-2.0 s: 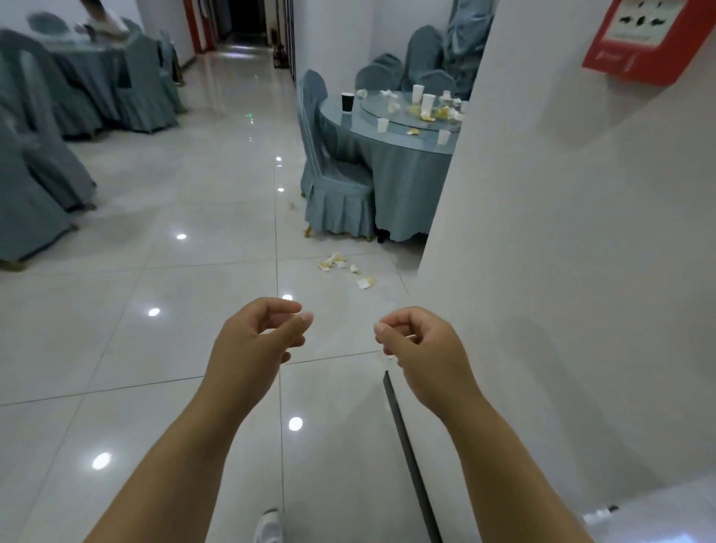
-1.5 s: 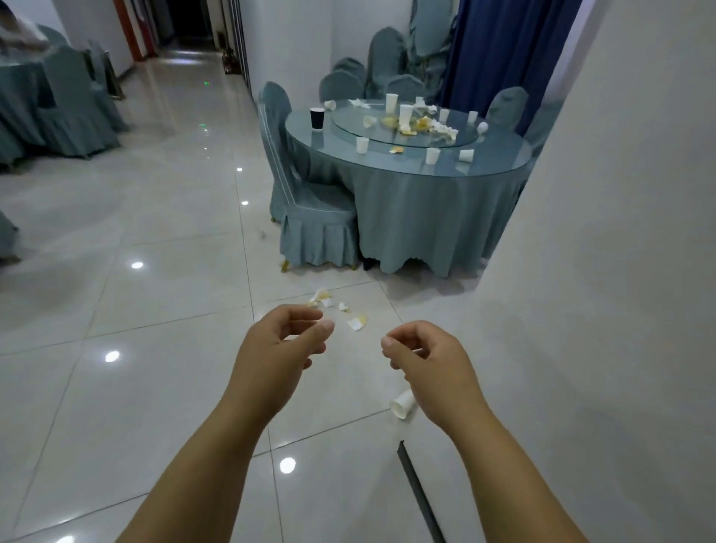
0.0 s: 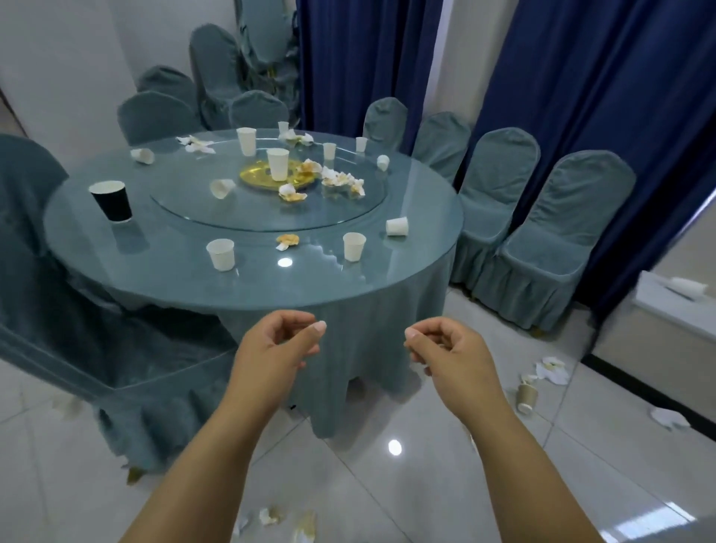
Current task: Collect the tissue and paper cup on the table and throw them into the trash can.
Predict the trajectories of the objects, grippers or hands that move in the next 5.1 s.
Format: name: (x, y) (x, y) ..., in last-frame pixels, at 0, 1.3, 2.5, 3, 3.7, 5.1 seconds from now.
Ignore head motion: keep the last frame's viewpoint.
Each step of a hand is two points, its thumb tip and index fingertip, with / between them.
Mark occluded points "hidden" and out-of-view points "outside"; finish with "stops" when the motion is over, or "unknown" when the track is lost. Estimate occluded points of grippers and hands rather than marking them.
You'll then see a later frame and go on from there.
small white paper cup: (354, 246) (354, 241) (362, 217) (350, 204) (223, 213) (182, 219)
small white paper cup: (397, 226) (397, 226) (377, 203) (355, 199) (224, 204) (185, 212)
small white paper cup: (222, 254) (222, 254) (222, 254) (222, 254) (222, 254) (216, 210)
left hand: (321, 324)/(316, 322) (367, 247)/(346, 235) (375, 218)/(355, 212) (367, 208)/(348, 196) (238, 210)/(208, 203) (201, 219)/(173, 210)
right hand: (409, 328)/(408, 332) (405, 226)/(416, 227) (378, 201)/(375, 197) (353, 195)/(345, 194) (253, 223)/(246, 218) (211, 197)/(213, 196)

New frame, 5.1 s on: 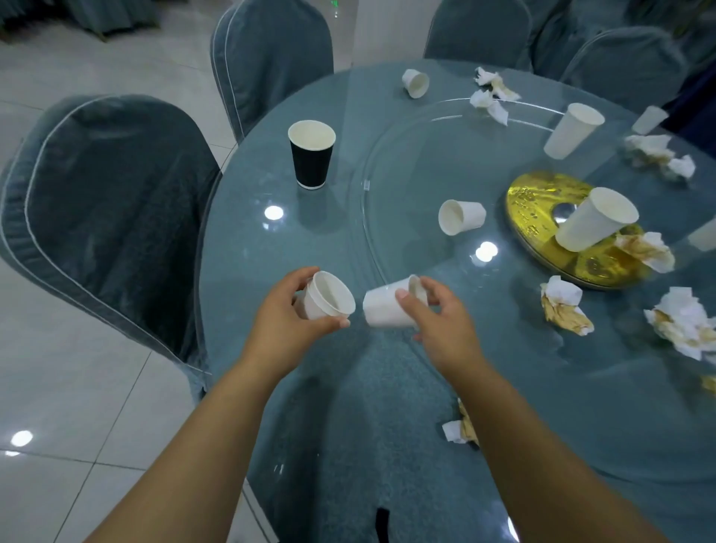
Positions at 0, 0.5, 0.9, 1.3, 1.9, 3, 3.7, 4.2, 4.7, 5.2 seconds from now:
small white paper cup: (319, 301) (386, 260) (399, 210) (413, 209) (510, 261) outside outside outside outside outside
small white paper cup: (393, 305) (405, 255) (414, 206) (427, 206) hidden hidden hidden hidden hidden hidden
small white paper cup: (461, 217) (461, 217) (450, 219) (465, 211) (549, 255) outside outside outside outside outside
left hand: (346, 323)/(321, 272) (413, 289)/(400, 239) (422, 232)/(410, 189) (435, 231)/(425, 192) (532, 295)/(535, 248) outside outside outside outside outside
right hand: (398, 290)/(409, 276) (418, 234)/(426, 218) (460, 234)/(459, 181) (457, 216)/(478, 186) (582, 238)/(568, 232) outside outside outside outside outside

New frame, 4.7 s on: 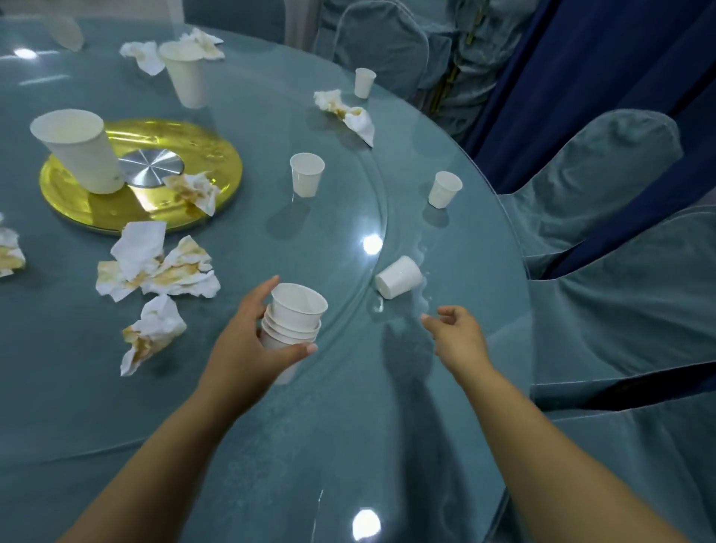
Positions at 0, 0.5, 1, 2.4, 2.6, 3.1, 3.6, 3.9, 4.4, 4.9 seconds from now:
small white paper cup: (285, 339) (343, 300) (354, 264) (286, 251) (294, 251) (360, 226) (386, 208) (381, 209) (364, 241) (322, 286)
small white paper cup: (298, 307) (351, 282) hidden hidden hidden hidden hidden hidden hidden hidden
small white paper cup: (398, 277) (401, 276) (374, 223) hidden hidden hidden hidden hidden hidden hidden
small white paper cup: (307, 175) (307, 175) (307, 175) (302, 205) (298, 215) (371, 196) (398, 182) (393, 183) (374, 214) hidden
small white paper cup: (444, 189) (444, 189) (444, 189) (444, 189) (444, 189) (444, 189) (444, 189) (436, 192) (400, 185) (325, 238)
left hand: (316, 350)/(282, 277) (372, 313)/(334, 257) (382, 281)/(337, 220) (314, 262)/(271, 208) (327, 259)/(277, 206) (384, 239)/(353, 187) (405, 222)/(387, 175) (400, 223)/(380, 176) (385, 258)/(361, 208) (357, 296)/(304, 233)
right hand: (420, 313)/(433, 310) (417, 264)/(420, 272) (391, 220)/(399, 219) (307, 187)/(289, 174) (306, 208)/(287, 190) (410, 198)/(413, 189) (433, 184)/(452, 154) (436, 184)/(446, 174) (424, 160)/(411, 154) (340, 227)/(315, 218)

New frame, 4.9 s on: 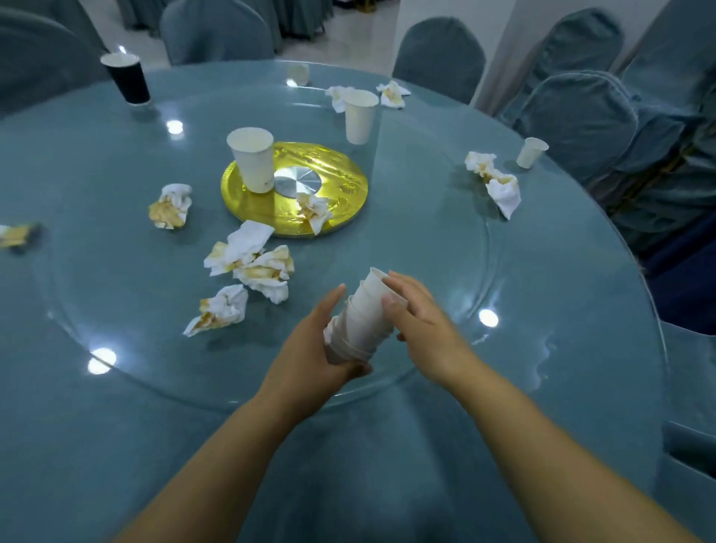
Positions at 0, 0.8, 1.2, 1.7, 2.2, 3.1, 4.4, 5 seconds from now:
small white paper cup: (343, 344) (99, 334) (94, 304) (137, 273) (183, 227) (71, 317) hidden hidden
small white paper cup: (377, 297) (117, 277) (111, 250) (151, 223) (196, 184) (76, 252) hidden hidden
bunch of crumpled stained tissues: (248, 266) (248, 266) (248, 272) (269, 289) (317, 220) (245, 325) outside outside
crumpled stained tissue: (313, 210) (313, 210) (313, 210) (313, 210) (332, 192) hidden hidden hidden
left hand: (375, 372)/(352, 284) (131, 346)/(96, 273) (125, 309)/(87, 243) (166, 282)/(130, 215) (209, 242)/(178, 179) (105, 324)/(56, 251) unknown
right hand: (383, 294)/(377, 274) (205, 316)/(255, 244) (198, 320)/(219, 247) (244, 291)/(246, 277) (295, 214)/(303, 194) (209, 331)/(217, 308) unknown

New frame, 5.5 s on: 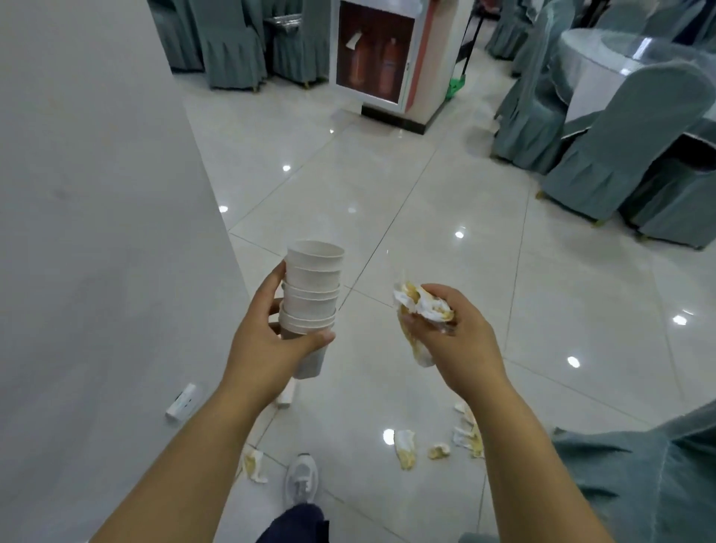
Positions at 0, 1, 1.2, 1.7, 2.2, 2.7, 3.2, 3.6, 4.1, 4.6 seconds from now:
small white paper cup: (305, 345) (293, 90) (265, 83) (187, 26) outside outside outside outside outside outside
small white paper cup: (314, 262) (276, 51) (243, 46) outside outside outside outside outside outside outside
bunch of crumpled stained tissues: (422, 308) (329, 63) (295, 52) (210, 2) outside outside outside outside outside outside
left hand: (332, 328)/(286, 257) (301, 82)/(264, 54) (270, 73)/(232, 50) (189, 18)/outside outside outside outside outside outside outside
right hand: (406, 310)/(415, 291) (322, 66)/(321, 57) (291, 57)/(288, 46) (206, 5)/outside outside outside outside outside outside outside

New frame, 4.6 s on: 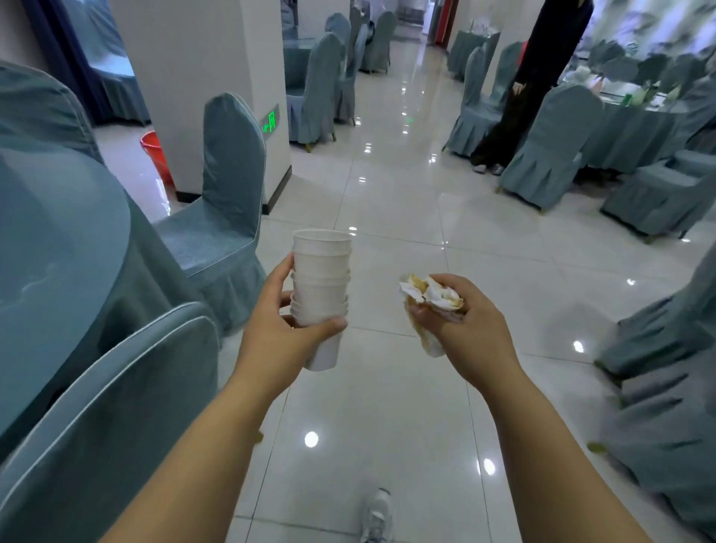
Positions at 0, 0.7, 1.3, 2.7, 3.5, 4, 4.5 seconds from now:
small white paper cup: (319, 337) (335, 157) (316, 93) (182, 55) (109, 46) (48, 34) (33, 36)
small white paper cup: (322, 251) (325, 119) (308, 63) (161, 35) (85, 29) (28, 17) (24, 23)
bunch of crumpled stained tissues: (430, 298) (383, 130) (347, 77) (188, 45) (117, 36) (64, 25) (59, 40)
left hand: (344, 318)/(296, 247) (344, 149)/(314, 122) (322, 88)/(300, 65) (182, 50)/(156, 37) (109, 43)/(81, 30) (50, 30)/(21, 18) (39, 34)/(15, 23)
right hand: (411, 305)/(423, 284) (377, 135)/(379, 123) (342, 82)/(343, 71) (186, 48)/(183, 43) (116, 39)/(112, 34) (62, 26)/(61, 23) (55, 38)/(58, 40)

